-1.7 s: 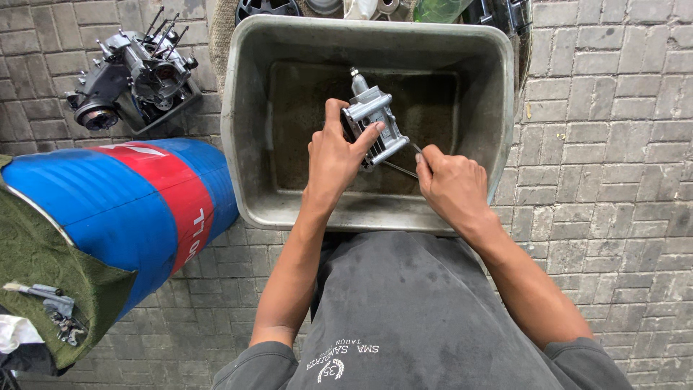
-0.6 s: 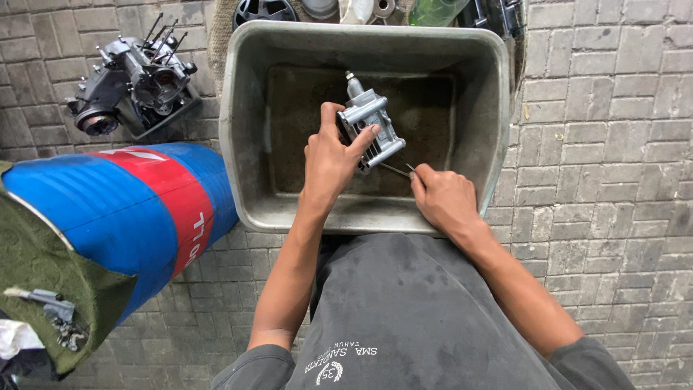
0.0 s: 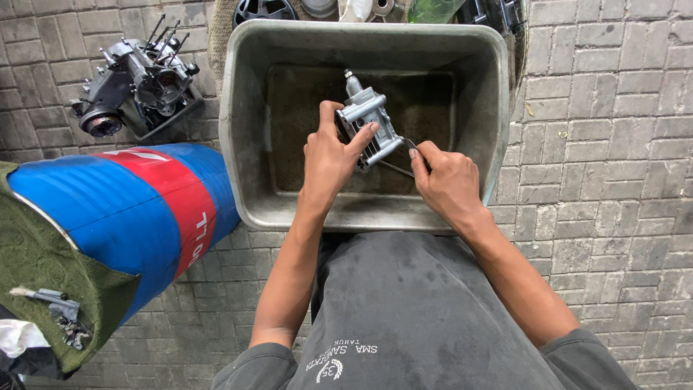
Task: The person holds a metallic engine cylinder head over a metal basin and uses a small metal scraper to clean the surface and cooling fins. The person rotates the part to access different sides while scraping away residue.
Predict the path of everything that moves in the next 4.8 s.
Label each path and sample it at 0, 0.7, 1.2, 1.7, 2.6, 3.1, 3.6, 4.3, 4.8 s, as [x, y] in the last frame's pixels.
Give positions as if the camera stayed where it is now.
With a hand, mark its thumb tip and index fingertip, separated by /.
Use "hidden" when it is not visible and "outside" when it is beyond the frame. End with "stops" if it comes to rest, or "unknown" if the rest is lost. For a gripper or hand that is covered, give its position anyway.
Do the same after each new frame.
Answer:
small flat metal scraper blade: [412, 145] [414, 156] [425, 147] [411, 137] [412, 133] [420, 145] [415, 151] [418, 139] [419, 145]
left hand: [377, 123]/[344, 108] [374, 117]/[345, 103] [387, 163]/[340, 95] [378, 140]/[327, 104] [382, 142]/[336, 102] [395, 150]/[343, 105] [396, 145]/[341, 105] [393, 146]/[342, 109] [401, 149]/[346, 105]
right hand: [414, 152]/[420, 161] [415, 168]/[424, 172] [428, 154]/[420, 162] [413, 146]/[410, 152] [417, 145]/[419, 157] [422, 153]/[423, 165] [416, 161]/[421, 173] [419, 148]/[421, 160] [420, 157]/[425, 170]

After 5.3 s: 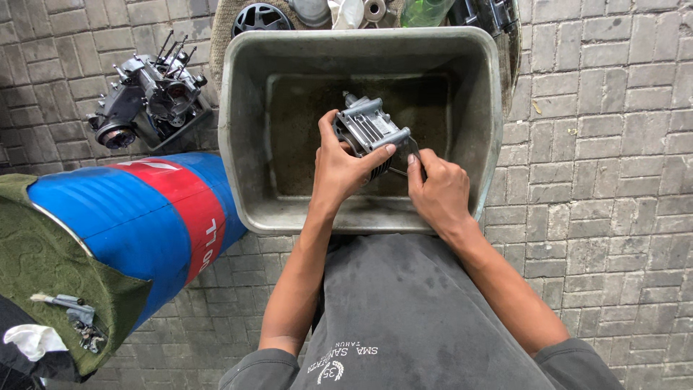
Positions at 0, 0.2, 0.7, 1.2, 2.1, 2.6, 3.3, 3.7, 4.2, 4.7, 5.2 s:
finned metal engine cylinder head: [370, 132] [370, 132] [363, 131] [357, 129] [346, 128] [357, 124] [362, 125] [364, 124] [371, 141] stops
small flat metal scraper blade: [414, 147] [414, 143] [405, 142] [398, 159] [387, 140] [407, 127] [394, 129] [400, 127] [404, 134] stops
left hand: [390, 148]/[336, 112] [388, 148]/[336, 112] [384, 144]/[334, 112] [367, 134]/[324, 110] [349, 122]/[314, 109] [358, 150]/[327, 88] [363, 126]/[350, 92] [366, 127]/[353, 91] [388, 165]/[361, 133] [387, 165]/[359, 139] [387, 163]/[358, 138]
right hand: [414, 158]/[420, 171] [417, 151]/[419, 168] [408, 154]/[413, 167] [398, 169]/[407, 179] [389, 148]/[395, 158] [407, 135]/[402, 152] [400, 135]/[395, 145] [403, 134]/[402, 144] [410, 142]/[404, 144] stops

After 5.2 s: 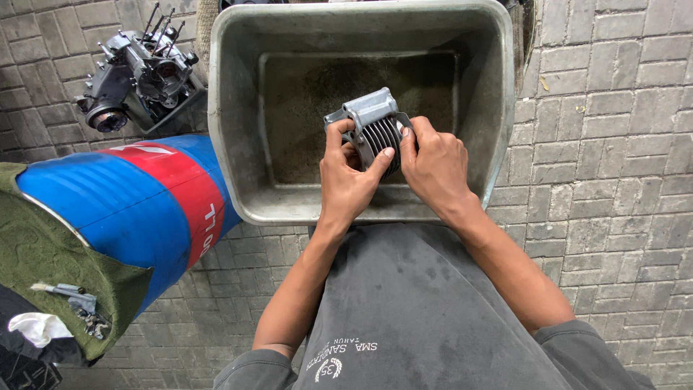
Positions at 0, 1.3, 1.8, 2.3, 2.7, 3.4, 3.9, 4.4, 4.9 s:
finned metal engine cylinder head: [372, 128] [371, 125] [370, 125] [371, 126] [372, 128] [368, 130] [364, 133] [354, 131] [352, 130]
left hand: [390, 153]/[359, 126] [388, 151]/[356, 125] [389, 152]/[357, 124] [390, 154]/[359, 125] [389, 155]/[359, 125] [386, 157]/[354, 128] [378, 154]/[346, 123] [361, 144]/[333, 115] [356, 144]/[329, 116]
right hand: [411, 132]/[409, 135] [410, 130]/[410, 135] [408, 132]/[411, 137] [409, 134]/[414, 141] [408, 133]/[414, 142] [402, 134]/[404, 151] [427, 120]/[415, 139] [418, 140]/[419, 125] [410, 134]/[402, 128]

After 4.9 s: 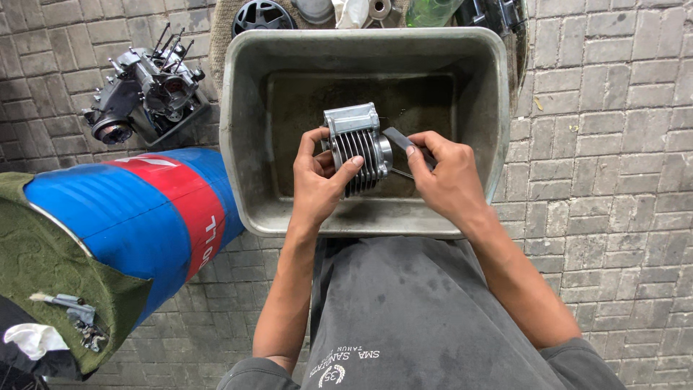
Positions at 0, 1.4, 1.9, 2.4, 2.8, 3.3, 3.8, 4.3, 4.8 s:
small flat metal scraper blade: [398, 139] [393, 144] [393, 149] [396, 149] [395, 152] [395, 150] [396, 148] [394, 149] [403, 153]
right hand: [412, 150]/[403, 145] [403, 156]/[398, 150] [403, 159]/[399, 153] [405, 159]/[401, 154] [405, 163]/[403, 159] [406, 160]/[402, 156] [407, 161]/[401, 157] [406, 160]/[400, 157] [415, 163]/[410, 163]

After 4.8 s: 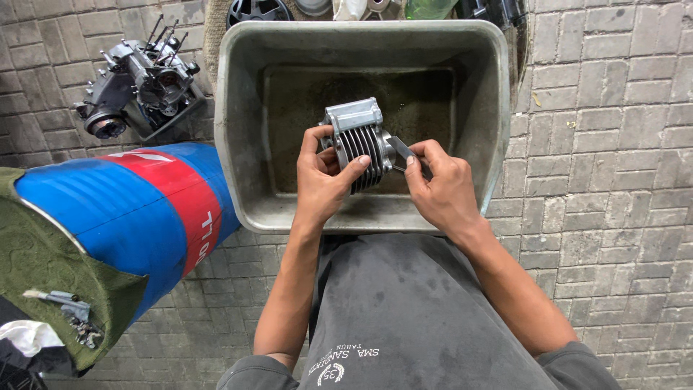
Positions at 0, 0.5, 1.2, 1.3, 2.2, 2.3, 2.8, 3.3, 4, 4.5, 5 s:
small flat metal scraper blade: [402, 148] [396, 152] [400, 159] [402, 162] [402, 163] [401, 166] [398, 154] stops
right hand: [414, 159]/[409, 159] [408, 162]/[404, 160] [410, 169]/[406, 167] [411, 171]/[408, 170] [412, 173]/[408, 172] [411, 177]/[408, 176] [411, 165]/[407, 164] stops

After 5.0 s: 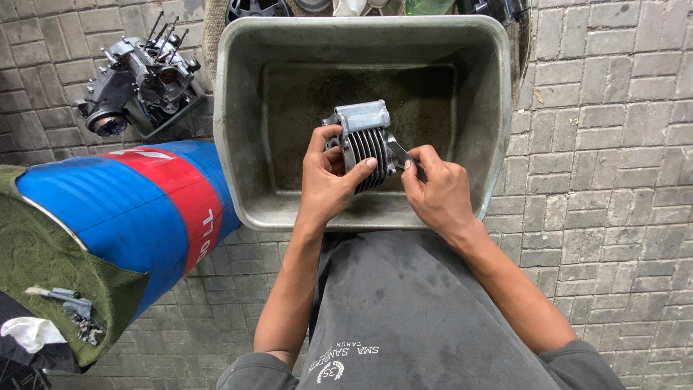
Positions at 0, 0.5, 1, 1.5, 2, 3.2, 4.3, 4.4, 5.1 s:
finned metal engine cylinder head: [363, 143] [364, 145] [363, 144] [361, 143] [362, 148] [361, 151] [353, 150] [352, 150] [342, 136]
small flat metal scraper blade: [398, 153] [399, 154] [401, 160] [404, 149] [400, 141] [413, 128] [388, 133] [394, 132] [383, 140]
left hand: [374, 163]/[346, 131] [375, 164]/[347, 132] [373, 162]/[345, 131] [371, 161]/[342, 130] [371, 168]/[346, 135] [366, 172]/[343, 137] [355, 168]/[335, 133] [353, 168]/[333, 133] [328, 136]/[321, 107]
right hand: [412, 164]/[409, 163] [412, 167]/[410, 166] [413, 171]/[411, 170] [415, 164]/[410, 159] [389, 153]/[393, 152] [405, 143]/[403, 151] [387, 152]/[390, 160] [388, 150]/[388, 159] [368, 161]/[371, 133]

